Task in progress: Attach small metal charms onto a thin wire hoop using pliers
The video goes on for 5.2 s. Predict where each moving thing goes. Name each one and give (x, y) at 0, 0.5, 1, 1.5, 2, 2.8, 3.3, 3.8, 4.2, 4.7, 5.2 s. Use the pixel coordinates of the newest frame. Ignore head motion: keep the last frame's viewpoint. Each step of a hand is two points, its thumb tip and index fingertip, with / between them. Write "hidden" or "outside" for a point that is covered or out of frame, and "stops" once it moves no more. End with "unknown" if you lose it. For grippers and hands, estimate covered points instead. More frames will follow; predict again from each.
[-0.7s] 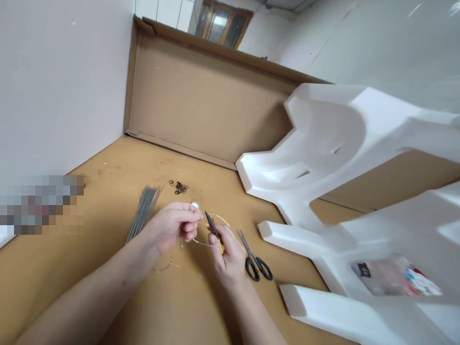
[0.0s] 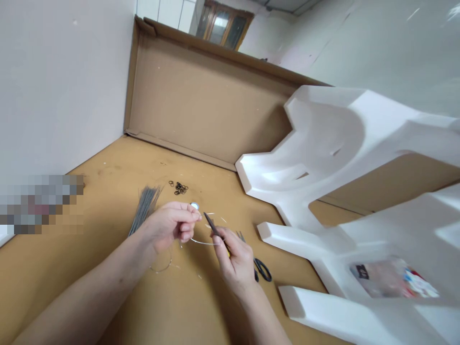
thin wire hoop: (207, 228) (208, 229) (213, 233) (214, 230) (210, 224) (208, 219) (209, 218) (210, 221) (211, 224) (213, 225) (215, 228)

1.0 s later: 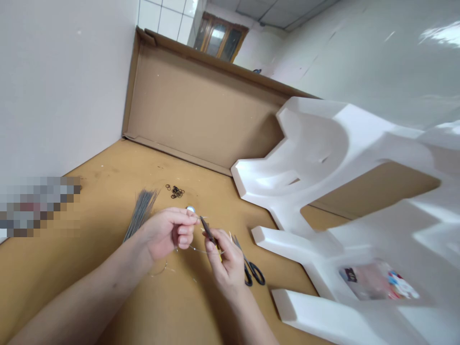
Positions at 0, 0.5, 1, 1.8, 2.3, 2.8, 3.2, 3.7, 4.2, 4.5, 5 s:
thin wire hoop: (208, 235) (208, 232) (205, 227) (203, 221) (204, 221) (205, 223) (206, 226) (208, 227) (210, 230) stops

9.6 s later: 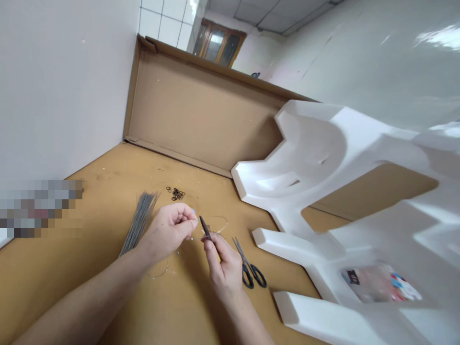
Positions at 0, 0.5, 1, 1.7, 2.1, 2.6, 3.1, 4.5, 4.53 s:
yellow-handled pliers: (211, 241) (192, 249) (181, 290) (182, 295) stops
thin wire hoop: (208, 226) (199, 216) (195, 222) (205, 232) (207, 237) (206, 239) (203, 244) (198, 216) (197, 216)
left hand: (196, 222)/(195, 223) (189, 206)/(187, 207) (193, 213)/(191, 214) (199, 223)/(198, 225) (200, 226)/(201, 231) (200, 226)/(203, 235) (195, 229)/(197, 240) (184, 202)/(184, 206) (185, 203)/(184, 206)
right hand: (207, 240)/(199, 242) (190, 251)/(187, 247) (178, 297)/(174, 279) (222, 222)/(218, 220) (211, 228)/(206, 231) (210, 235)/(207, 237) (209, 237)/(204, 243) (197, 218)/(191, 212) (196, 219)/(190, 214)

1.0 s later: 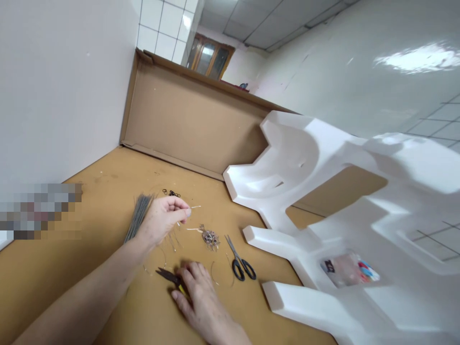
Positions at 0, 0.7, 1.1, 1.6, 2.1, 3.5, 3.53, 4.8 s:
thin wire hoop: (193, 218) (202, 225) (204, 230) (203, 231) (200, 236) (194, 213) (194, 213) (200, 213)
left hand: (191, 210)/(189, 211) (196, 218)/(195, 219) (197, 220)/(198, 225) (197, 220)/(200, 227) (193, 223)/(194, 232) (182, 201)/(182, 204) stops
right hand: (177, 291)/(173, 275) (216, 216)/(212, 214) (206, 222)/(202, 224) (206, 227)/(204, 229) (205, 230)/(201, 235) (193, 218)/(187, 212) (191, 219)/(186, 214) (196, 213)/(196, 224)

